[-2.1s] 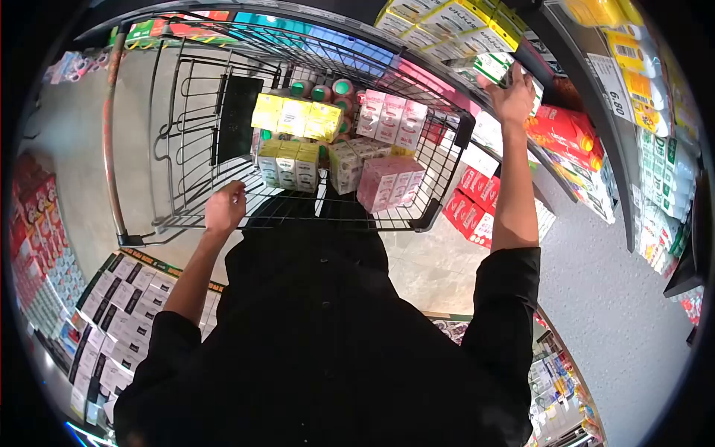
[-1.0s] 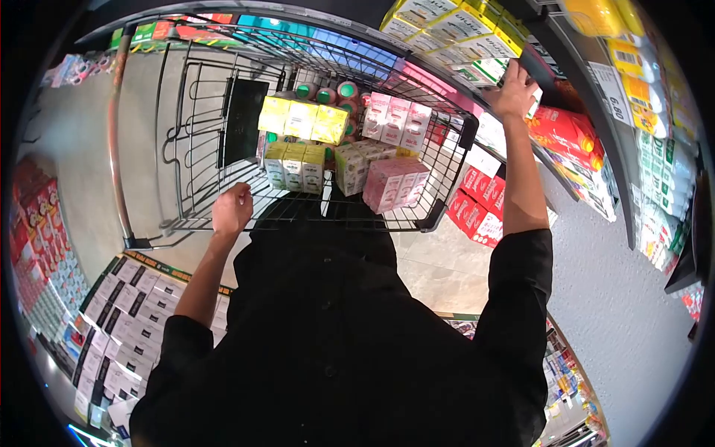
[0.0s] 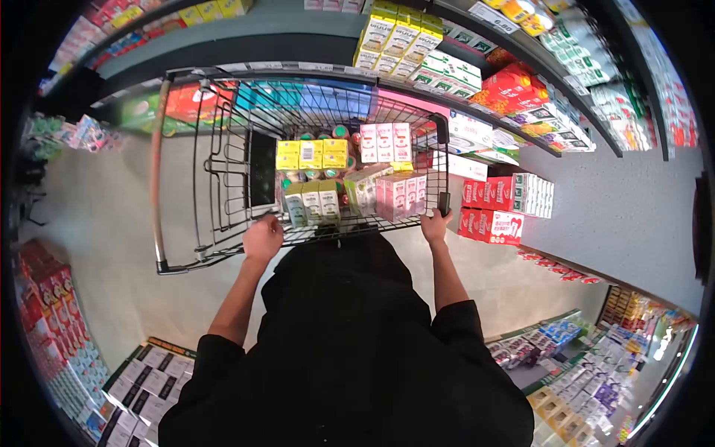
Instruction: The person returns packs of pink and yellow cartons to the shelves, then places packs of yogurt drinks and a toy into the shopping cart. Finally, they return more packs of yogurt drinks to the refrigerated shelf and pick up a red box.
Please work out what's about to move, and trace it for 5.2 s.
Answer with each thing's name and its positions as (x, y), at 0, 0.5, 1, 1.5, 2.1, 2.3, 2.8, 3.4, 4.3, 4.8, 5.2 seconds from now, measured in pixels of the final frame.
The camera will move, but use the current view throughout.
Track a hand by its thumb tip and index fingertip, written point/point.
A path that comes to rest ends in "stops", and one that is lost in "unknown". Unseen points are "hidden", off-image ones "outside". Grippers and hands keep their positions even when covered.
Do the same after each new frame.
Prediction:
wire shopping cart: (313, 162) (314, 170) (314, 172) (307, 170) (308, 168) (307, 166) (311, 166) (309, 159) (297, 157) (291, 166) (292, 165)
pink carton pack: (385, 143) (385, 143) (385, 143) (385, 143) (385, 143) (385, 143) (385, 143) (385, 143) (385, 143) (366, 133) (361, 129)
left hand: (277, 226)/(276, 225) (267, 243)/(263, 244) (268, 250)/(259, 250) (264, 248)/(259, 246) (261, 244)/(256, 246) (262, 245)/(257, 248) (263, 243)/(262, 245) (265, 234)/(263, 236) (261, 231)/(260, 231) stops
right hand: (422, 215)/(434, 206) (416, 216)/(431, 212) (409, 238)/(424, 237) (405, 237)/(425, 236) (403, 238)/(419, 237) (406, 237)/(420, 236) (410, 234)/(417, 228) (412, 212)/(417, 206) (398, 140)/(406, 128) (378, 148)/(378, 150) (368, 141)/(368, 139)

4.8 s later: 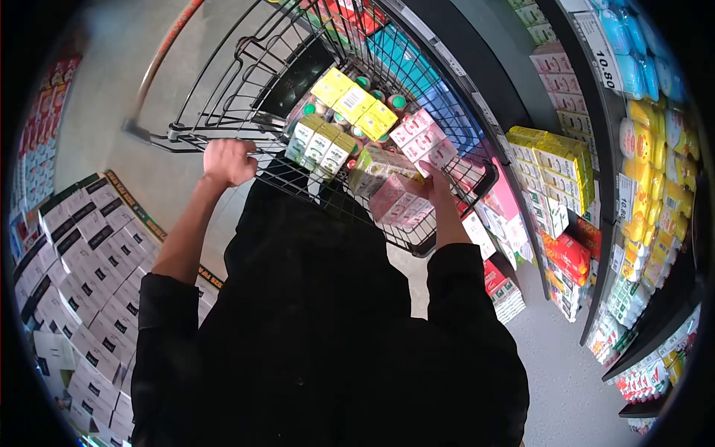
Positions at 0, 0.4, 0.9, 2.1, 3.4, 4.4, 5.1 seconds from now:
pink carton pack: (423, 140) (423, 135) (434, 153) (376, 202) (517, 82) (510, 104) (509, 106)
left hand: (248, 160)/(249, 155) (249, 159)/(250, 152) (348, 167)/(365, 125) (369, 163)/(388, 165) (301, 182)/(301, 176) stops
right hand: (422, 164)/(419, 164) (420, 153)/(421, 149) (438, 180)/(464, 174) (434, 223)/(419, 183) (513, 93)/(539, 68) (473, 123)/(503, 101) (410, 201)/(407, 179)

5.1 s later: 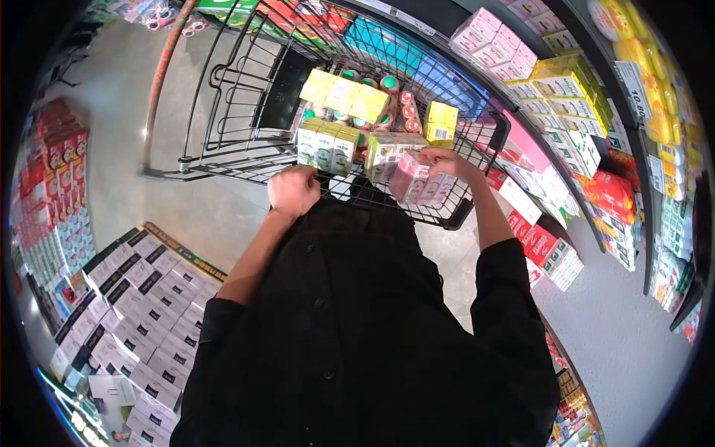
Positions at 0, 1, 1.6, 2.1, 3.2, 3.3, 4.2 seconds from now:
pink carton pack: (422, 179) (418, 177) (414, 160) (380, 198) (465, 5) (476, 2) (498, 25)
left hand: (311, 181)/(312, 177) (312, 180)/(313, 176) (366, 190)/(366, 126) (362, 219)/(366, 146) (293, 176)/(290, 170) stops
right hand: (427, 174)/(420, 154) (429, 191)/(422, 158) (459, 162)/(456, 132) (407, 215)/(427, 157) (490, 34)/outside (495, 29)/outside (519, 37)/outside

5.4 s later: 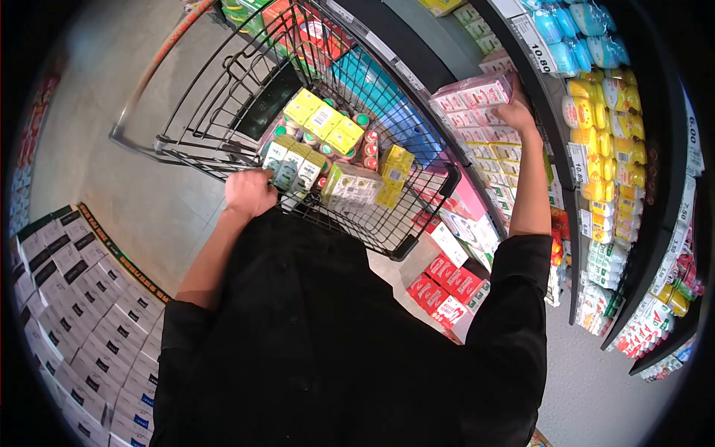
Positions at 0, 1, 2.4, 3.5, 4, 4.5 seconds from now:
wire shopping cart: (306, 130) (314, 135) (308, 125) (310, 122) (308, 113) (306, 110)
pink carton pack: (478, 98) (510, 127) stops
left hand: (269, 186)/(267, 180) (246, 165)/(241, 161) (231, 175)/(228, 172) (226, 170)/(228, 164) (225, 168)/(227, 163) (221, 161)/(222, 156)
right hand: (496, 108)/(515, 70) (386, 246)/(393, 242) (364, 221)/(379, 227) (363, 220)/(377, 225) (359, 219)/(367, 223) (350, 219)/(360, 224)

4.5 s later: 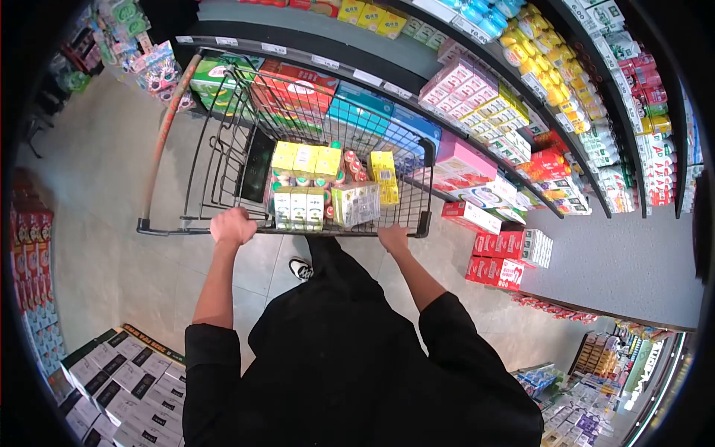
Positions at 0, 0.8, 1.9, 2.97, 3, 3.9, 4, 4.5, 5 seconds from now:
wire shopping cart: (296, 159) (298, 169) stops
yellow-green and white carton pack: (356, 203) (356, 203) (356, 203) (359, 195) (359, 194) (399, 141) (397, 118) (390, 59) (399, 79)
left hand: (246, 224)/(245, 221) (242, 215)/(243, 212) (247, 209)/(249, 207) (246, 211)/(248, 208) (246, 211)/(248, 208) (246, 207)/(246, 202) stops
right hand: (379, 228)/(389, 230) (373, 235)/(384, 237) (385, 209)/(385, 206) (373, 193)/(364, 192) (372, 191)/(364, 189) (398, 143)/(408, 127) (398, 118)/(405, 105) (405, 51)/(398, 58) (415, 71)/(413, 75)

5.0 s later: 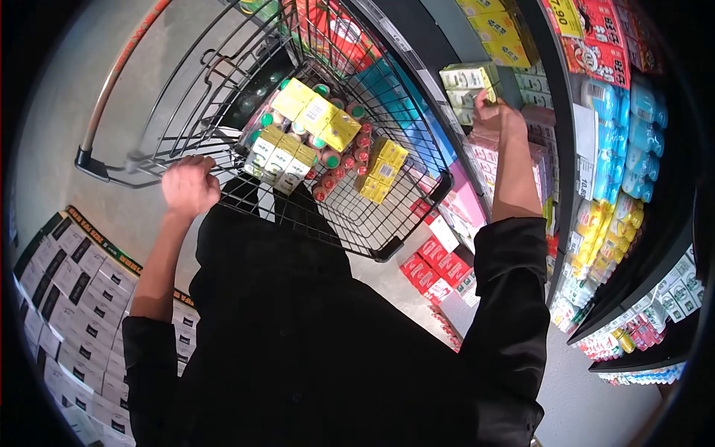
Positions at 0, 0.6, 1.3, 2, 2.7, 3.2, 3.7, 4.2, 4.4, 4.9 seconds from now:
yellow-green and white carton pack: (470, 92) (477, 91) (477, 109) (497, 125) (494, 142) stops
yellow-green and white carton pack: (279, 159) (279, 159) (279, 159) (279, 159) (279, 159) (280, 162) (282, 161) (282, 162) (286, 162) (392, 160)
left hand: (206, 176)/(210, 167) (207, 177)/(212, 168) (209, 178)/(213, 170) (212, 180)/(214, 172) (237, 147)/(238, 140) (249, 166)/(256, 146) (262, 168)/(261, 136) (259, 164)/(266, 132) (262, 163)/(276, 130) (351, 153)/(382, 115)
right hand: (493, 102)/(488, 104) (476, 103)/(494, 79) (480, 124)/(490, 99) (462, 145)/(489, 120) (357, 240)/(358, 241) (294, 193)/(303, 175) (289, 182)/(300, 168) (287, 179)/(301, 165) (286, 189)/(305, 170) (382, 196)/(418, 173)

